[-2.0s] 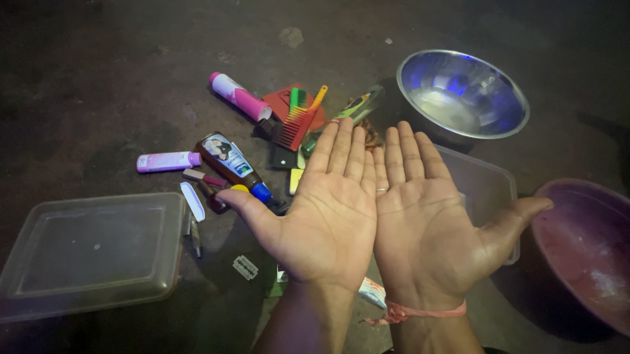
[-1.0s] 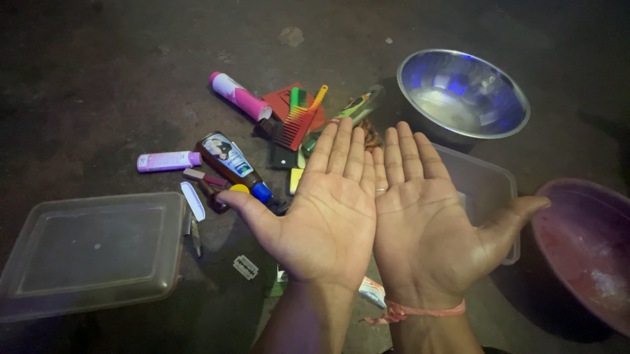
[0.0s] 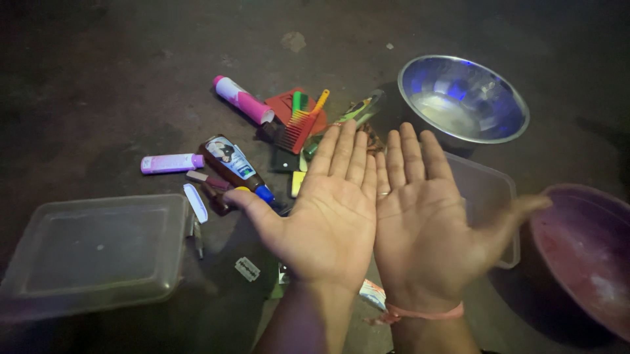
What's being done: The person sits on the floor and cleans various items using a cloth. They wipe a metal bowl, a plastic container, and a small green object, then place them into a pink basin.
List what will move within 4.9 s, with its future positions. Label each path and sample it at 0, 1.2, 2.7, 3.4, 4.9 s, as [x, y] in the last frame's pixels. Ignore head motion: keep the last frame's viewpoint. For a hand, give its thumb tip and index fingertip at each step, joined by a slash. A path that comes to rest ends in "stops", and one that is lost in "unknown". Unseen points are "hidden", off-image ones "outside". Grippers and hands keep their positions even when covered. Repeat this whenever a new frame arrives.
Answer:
orange and black patterned cloth: [373, 140] hidden [342, 109] [443, 69] [478, 71]
left hand: [225, 194]/[343, 124] [306, 139]/[288, 80] [320, 154]/[282, 112] [412, 87]/[396, 85] [465, 51]/[470, 73]
right hand: [533, 208]/[418, 136] [316, 162]/[311, 106] [362, 101]/[369, 87] [475, 53]/[467, 38] [500, 60]/[489, 54]

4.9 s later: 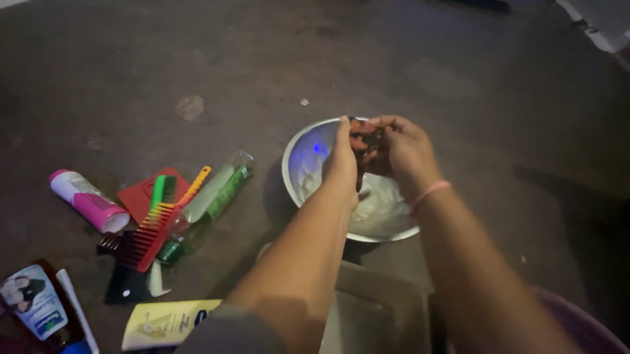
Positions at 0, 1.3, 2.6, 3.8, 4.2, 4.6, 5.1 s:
orange and black patterned cloth: [365, 145] [366, 184] [369, 152] [409, 173] [573, 284] outside outside
pink plastic basin: [571, 325] [571, 325] [571, 325] [571, 325] outside outside outside
clear plastic container: [359, 310] [359, 310] [359, 310] [359, 310] [359, 310] [359, 310] [149, 321]
left hand: [344, 123]/[365, 144] [340, 130]/[360, 154] [356, 119]/[352, 139] [396, 136]/[380, 150] [471, 288]/[456, 246] [412, 297]/[410, 289] [287, 266]/[289, 255]
right hand: [385, 132]/[372, 126] [367, 104]/[358, 129] [391, 105]/[375, 126] [409, 133]/[402, 152] outside/[600, 229] [614, 321]/[610, 311] [454, 303]/[449, 299]

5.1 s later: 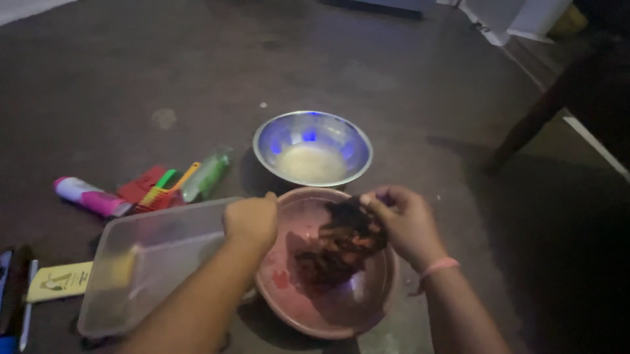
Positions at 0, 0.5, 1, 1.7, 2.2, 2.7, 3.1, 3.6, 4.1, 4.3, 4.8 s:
orange and black patterned cloth: [340, 246] [278, 283] [272, 272] [313, 219] [282, 277] [308, 258] [298, 264] [298, 260] [287, 267] [257, 278] [307, 243]
pink plastic basin: [327, 264] [260, 266] [264, 277] [274, 275] [285, 274] [299, 291] [289, 282] [291, 268] [294, 271] [287, 274] [271, 272]
clear plastic container: [167, 267] [129, 276] stops
left hand: [265, 212]/[266, 206] [236, 201]/[243, 191] [257, 204]/[261, 189] [276, 196]/[292, 182] [276, 197]/[291, 178] [286, 249]/[243, 193] [250, 306]/[211, 257] [262, 304]/[223, 265] [250, 296]/[224, 265] [245, 281]/[221, 253] [245, 244]/[251, 197]
right hand: [367, 197]/[367, 201] [304, 251]/[306, 241] [261, 310]/[273, 271] [321, 243]/[315, 229] [273, 289]/[290, 260] [329, 237]/[316, 240] [312, 247]/[310, 232] [341, 217]/[330, 212] [265, 301]/[261, 256] [263, 301]/[247, 273] [301, 275]/[314, 232]

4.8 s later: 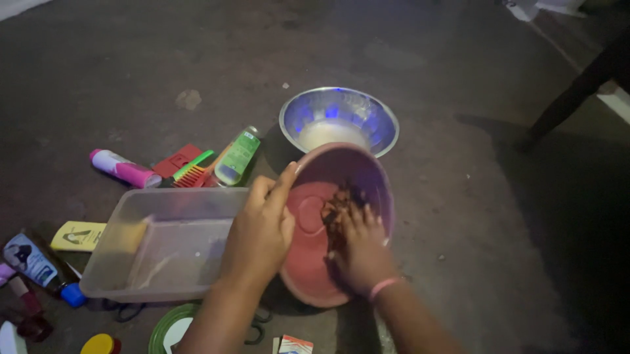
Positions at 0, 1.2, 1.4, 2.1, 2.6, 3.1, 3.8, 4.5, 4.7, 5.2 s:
orange and black patterned cloth: [340, 216] [308, 258] [311, 261] [303, 266] [327, 235] [329, 206] [347, 213] [359, 198] [356, 222] [357, 155]
pink plastic basin: [333, 226] [340, 219] [333, 223] [347, 222] [343, 228] [344, 239] [337, 238] [334, 242] [339, 242] [331, 248]
left hand: [288, 211]/[293, 165] [293, 209]/[289, 170] [288, 180]/[301, 147] [317, 179]/[336, 146] [310, 175]/[323, 146] [322, 190]/[340, 155] [303, 192]/[314, 155] [312, 201]/[325, 176] [313, 202]/[324, 174] [314, 189]/[313, 181]
right hand: [334, 247]/[347, 206] [293, 275]/[285, 229] [314, 275]/[294, 258] [299, 264]/[298, 248] [311, 252]/[344, 218] [330, 209]/[334, 184] [355, 202]/[346, 193] [373, 195]/[388, 166] [374, 213]/[396, 188] [339, 186]/[332, 164]

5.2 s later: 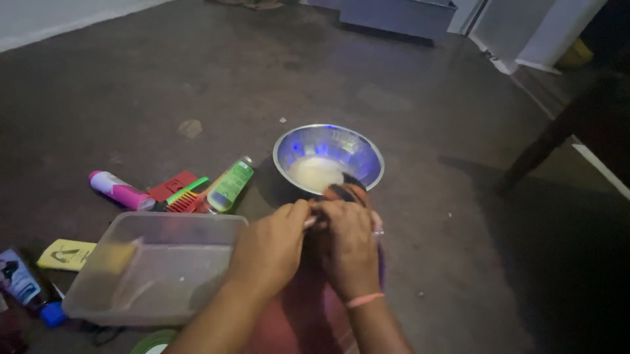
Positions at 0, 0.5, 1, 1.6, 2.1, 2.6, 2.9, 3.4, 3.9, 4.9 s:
orange and black patterned cloth: [343, 197] [342, 268] [326, 239] [357, 235] [357, 230] [360, 246] [335, 233] [343, 283] [326, 258] [387, 268]
pink plastic basin: [315, 285] [313, 284] [311, 297] [319, 288] [316, 282] [323, 285] [313, 296] [319, 292] [312, 286] [331, 280]
left hand: [302, 226]/[302, 218] [287, 231]/[279, 226] [298, 238]/[292, 232] [298, 237]/[290, 225] [301, 225]/[298, 218] [297, 232]/[288, 219] [304, 232]/[300, 225] [293, 230]/[290, 225] [281, 227]/[276, 224] [276, 268]/[262, 273]
right hand: [325, 225]/[319, 205] [357, 258]/[378, 238] [329, 235]/[327, 211] [355, 235]/[360, 208] [352, 233]/[372, 205] [367, 250]/[380, 216] [339, 234]/[343, 206] [361, 271]/[388, 244] [301, 289]/[320, 252] [415, 240]/[397, 229]

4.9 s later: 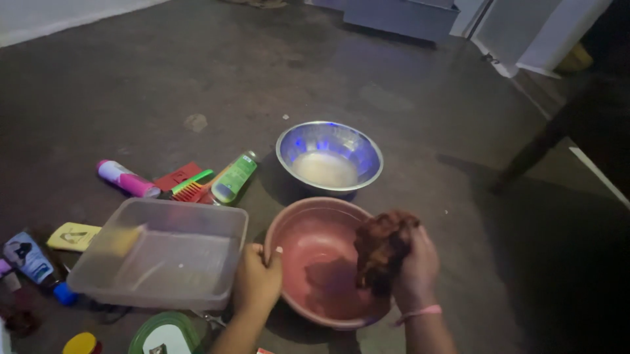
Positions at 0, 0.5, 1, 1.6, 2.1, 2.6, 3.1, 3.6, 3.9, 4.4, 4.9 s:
orange and black patterned cloth: [382, 251] [321, 288] [312, 280] [310, 286] [329, 260] [310, 288] [322, 264] [315, 254] [315, 251] [336, 297] [338, 272]
left hand: [278, 250]/[265, 254] [276, 268]/[262, 231] [277, 269]/[263, 234] [275, 269]/[261, 233] [275, 270]/[259, 235] [276, 270]/[261, 234] [278, 269]/[263, 233] [279, 266]/[266, 231] [283, 262]/[273, 228] stops
right hand: [409, 225]/[393, 215] [322, 267]/[330, 256] [317, 269]/[314, 264] [309, 276]/[307, 271] [354, 216]/[352, 212] [308, 286]/[303, 270] [320, 256]/[327, 253] [322, 254]/[319, 243] [313, 261]/[310, 234] [321, 296]/[330, 289] [342, 266]/[351, 260]

